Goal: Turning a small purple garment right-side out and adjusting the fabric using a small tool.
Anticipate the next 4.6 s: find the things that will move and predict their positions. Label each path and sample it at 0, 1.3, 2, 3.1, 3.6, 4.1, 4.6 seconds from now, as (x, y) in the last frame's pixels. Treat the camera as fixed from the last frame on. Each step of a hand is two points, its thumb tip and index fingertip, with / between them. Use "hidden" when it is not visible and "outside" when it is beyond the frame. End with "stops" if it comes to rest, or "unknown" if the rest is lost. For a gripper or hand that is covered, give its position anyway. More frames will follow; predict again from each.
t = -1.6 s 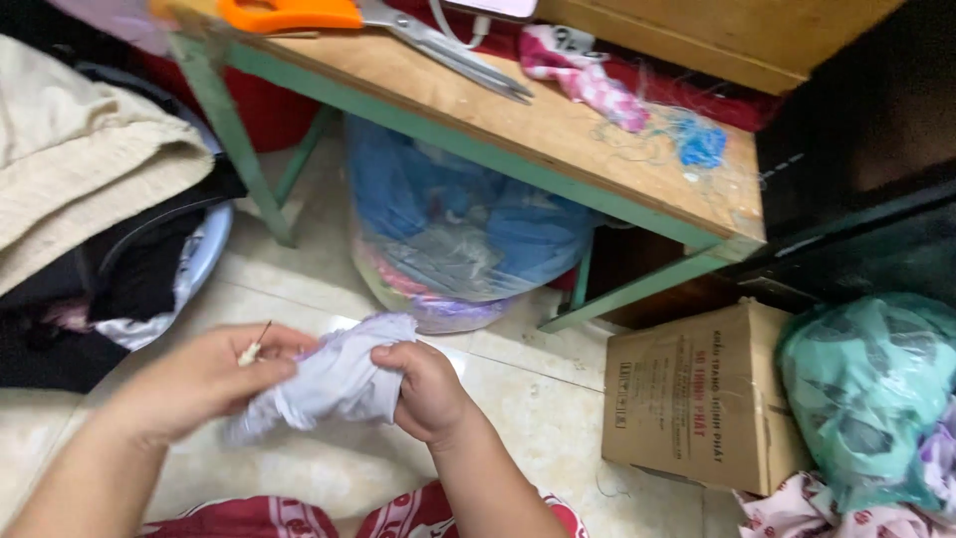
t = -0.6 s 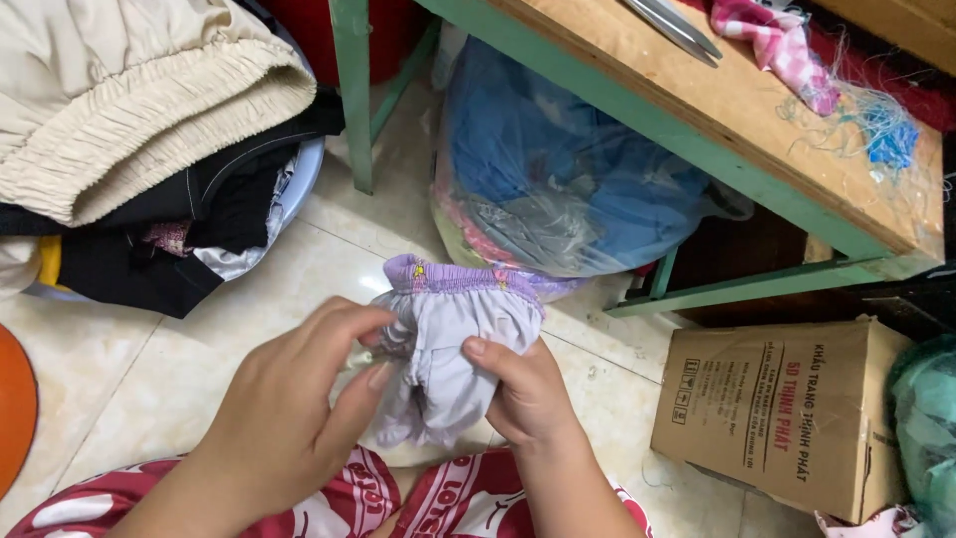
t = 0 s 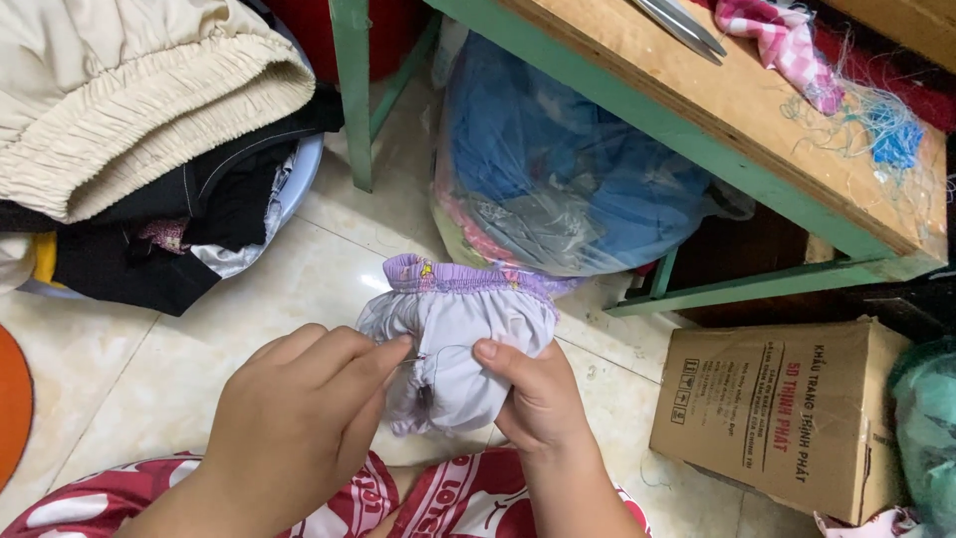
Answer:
left hand: (382, 384)/(408, 345) (381, 383)/(402, 360) (396, 379)/(416, 358) (388, 395)/(406, 370) (391, 392)/(412, 373) (385, 393)/(407, 368) (392, 390)/(417, 367)
right hand: (484, 357)/(477, 312) (485, 346)/(475, 314) (469, 360)/(462, 320) (479, 374)/(485, 325) (472, 379)/(479, 331) (479, 366)/(479, 319) (476, 369)/(477, 323)

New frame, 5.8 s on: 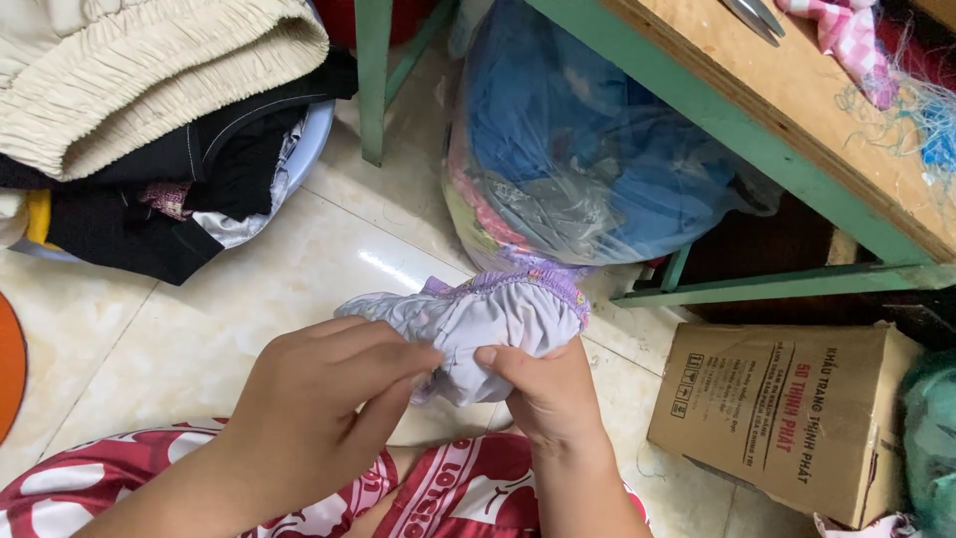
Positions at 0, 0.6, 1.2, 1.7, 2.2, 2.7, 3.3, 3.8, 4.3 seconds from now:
small purple garment with elastic waistband: (481, 329) (483, 355) (465, 371) (462, 362) (460, 380) (465, 371) (474, 381) (468, 372) (460, 365)
white-handled seam ripper: hidden (374, 346) (377, 350) (395, 348) (406, 365) (389, 365) (433, 394) (427, 395) (425, 393)
left hand: (407, 384)/(432, 365) (396, 362)/(411, 333) (410, 362)/(415, 366) (420, 368)/(423, 377) (428, 372)/(438, 364) (419, 372)/(427, 370) (426, 413)/(437, 375) (427, 407)/(429, 378) (423, 405)/(424, 372)
right hand: (489, 360)/(495, 309) (501, 378)/(490, 313) (502, 390)/(471, 322) (470, 374)/(462, 323) (469, 418)/(443, 358) (476, 376)/(468, 353) (489, 375)/(446, 377) (475, 402)/(463, 382) (453, 400)/(445, 358)

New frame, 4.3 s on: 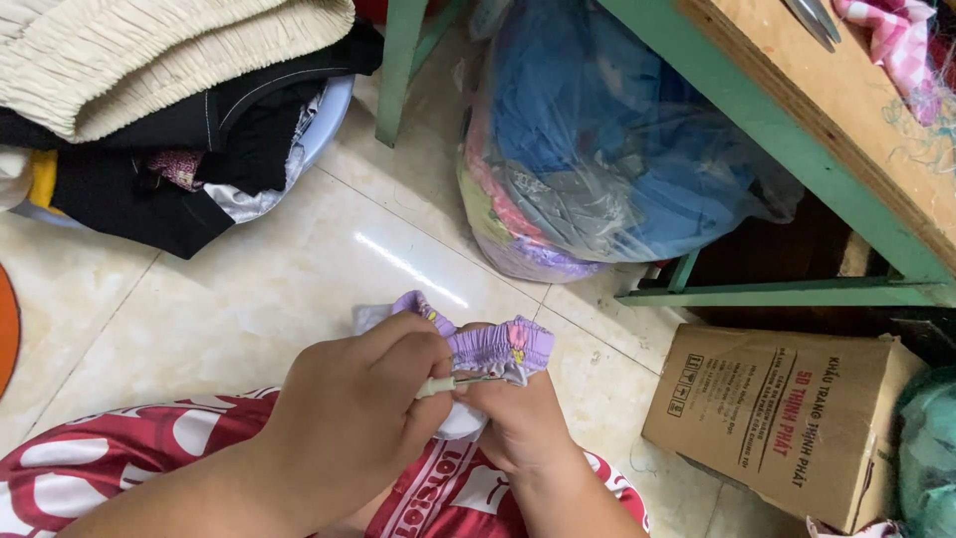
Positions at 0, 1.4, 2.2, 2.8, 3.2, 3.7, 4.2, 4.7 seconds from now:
small purple garment with elastic waistband: (475, 359) (473, 363) (476, 362) (484, 335) (502, 329) (517, 340) (495, 339) (488, 336)
white-handled seam ripper: (441, 386) hidden (468, 384) (448, 368) hidden hidden hidden hidden
left hand: (438, 398)/(441, 365) (438, 417)/(452, 364) (445, 414)/(462, 374) (449, 388)/(462, 372) (457, 410)/(462, 385) (448, 416)/(475, 382) (434, 424)/(476, 372) (437, 423)/(465, 373)
right hand: (463, 393)/(457, 350) (507, 373)/(477, 346) (506, 383)/(490, 361) (469, 394)/(477, 371) (484, 389)/(504, 376) (507, 368)/(516, 380) (484, 377)/(493, 388) (475, 380)/(481, 389)

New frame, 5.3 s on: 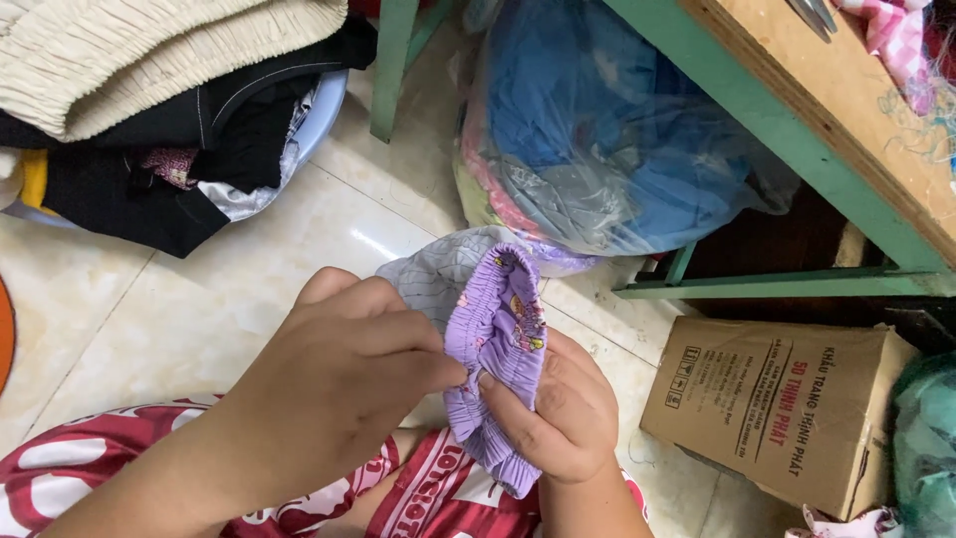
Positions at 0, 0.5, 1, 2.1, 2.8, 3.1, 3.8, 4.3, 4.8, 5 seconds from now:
small purple garment with elastic waistband: (487, 338) (485, 340) (472, 337) (488, 333) (475, 336) (486, 337) (475, 336) (460, 340) (487, 331) (493, 331)
left hand: (422, 401)/(463, 382) (425, 409)/(464, 379) (418, 419)/(441, 391) (430, 402)/(467, 377) (421, 415)/(457, 380) (428, 403)/(465, 387) (407, 425)/(457, 380) (400, 426)/(438, 390) (425, 397)/(468, 384) (428, 392)/(471, 384)
right hand: (474, 379)/(484, 395) (473, 382)/(481, 392) (458, 383)/(467, 394) (479, 383)/(486, 388) (464, 391)/(472, 393) (477, 388)/(486, 394) (466, 389)/(475, 396) (451, 395)/(457, 400) (477, 388)/(488, 392) (482, 386)/(492, 389)

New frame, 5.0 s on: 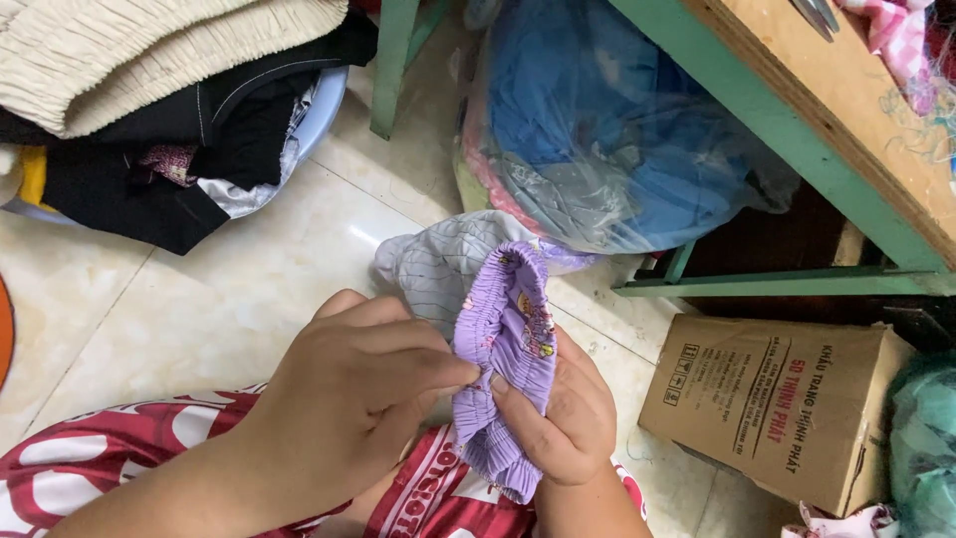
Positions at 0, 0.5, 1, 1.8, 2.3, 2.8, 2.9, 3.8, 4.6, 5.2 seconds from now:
small purple garment with elastic waistband: (493, 332) (486, 332) (470, 339) (482, 332) (488, 332) (490, 328) (489, 327) (481, 331) stops
left hand: (428, 393)/(471, 385) (415, 416)/(463, 386) (401, 434)/(453, 399) (439, 404)/(466, 393) (451, 399)/(473, 390) (425, 388)/(460, 367) (420, 403)/(468, 371) (415, 412)/(463, 371) (428, 393)/(467, 379) (411, 399)/(460, 371)
right hand: (482, 387)/(492, 390) (476, 390)/(482, 399) (463, 402)/(470, 412) (480, 392)/(490, 387) (479, 386)/(491, 391) (480, 375)/(489, 377) (477, 376)/(485, 381) (473, 382)/(477, 384) (474, 389)/(481, 382) (469, 388)/(475, 384)

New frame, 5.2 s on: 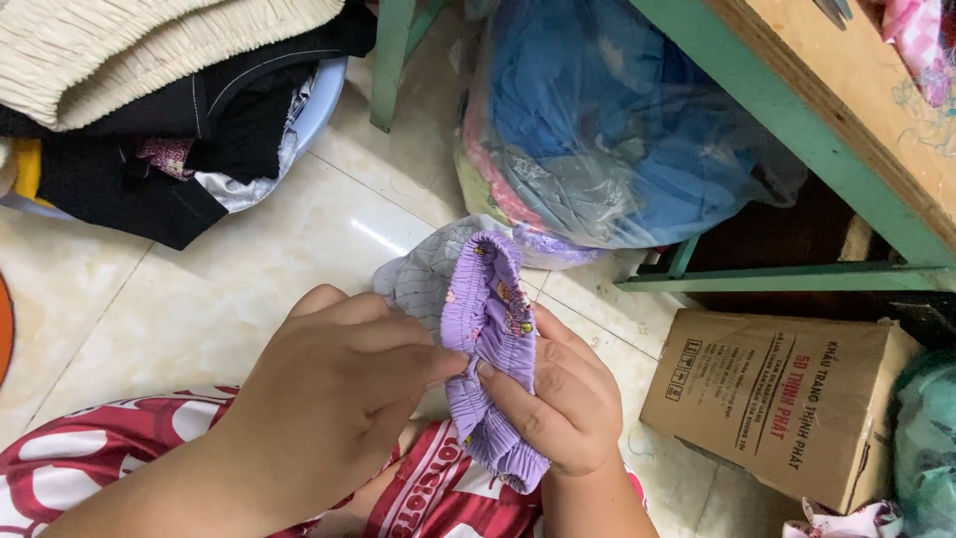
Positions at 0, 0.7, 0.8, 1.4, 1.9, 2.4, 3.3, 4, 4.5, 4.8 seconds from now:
small purple garment with elastic waistband: (478, 329) (473, 329) (474, 329) (478, 327) (479, 341) (465, 361) (483, 336) (468, 331) (478, 350) (491, 292)
white-handled seam ripper: hidden hidden hidden (460, 374) (413, 355) (371, 338) (428, 386) (336, 287) (353, 343) (508, 324)
left hand: (412, 395)/(462, 367) (413, 405)/(458, 366) (416, 397)/(457, 368) (426, 386)/(463, 370) (443, 406)/(464, 346) (434, 343)/(435, 360) (419, 367)/(430, 330) (326, 244)/(328, 225) (419, 342)/(432, 352) (537, 335)/(554, 318)
right hand: (471, 384)/(477, 380) (469, 385)/(474, 380) (468, 384)/(473, 379) (469, 383)/(479, 374) (477, 392)/(480, 349) (498, 368)/(459, 313) (475, 354)/(477, 307) (504, 356)/(490, 312) (522, 364)/(470, 327) (455, 321)/(447, 278)

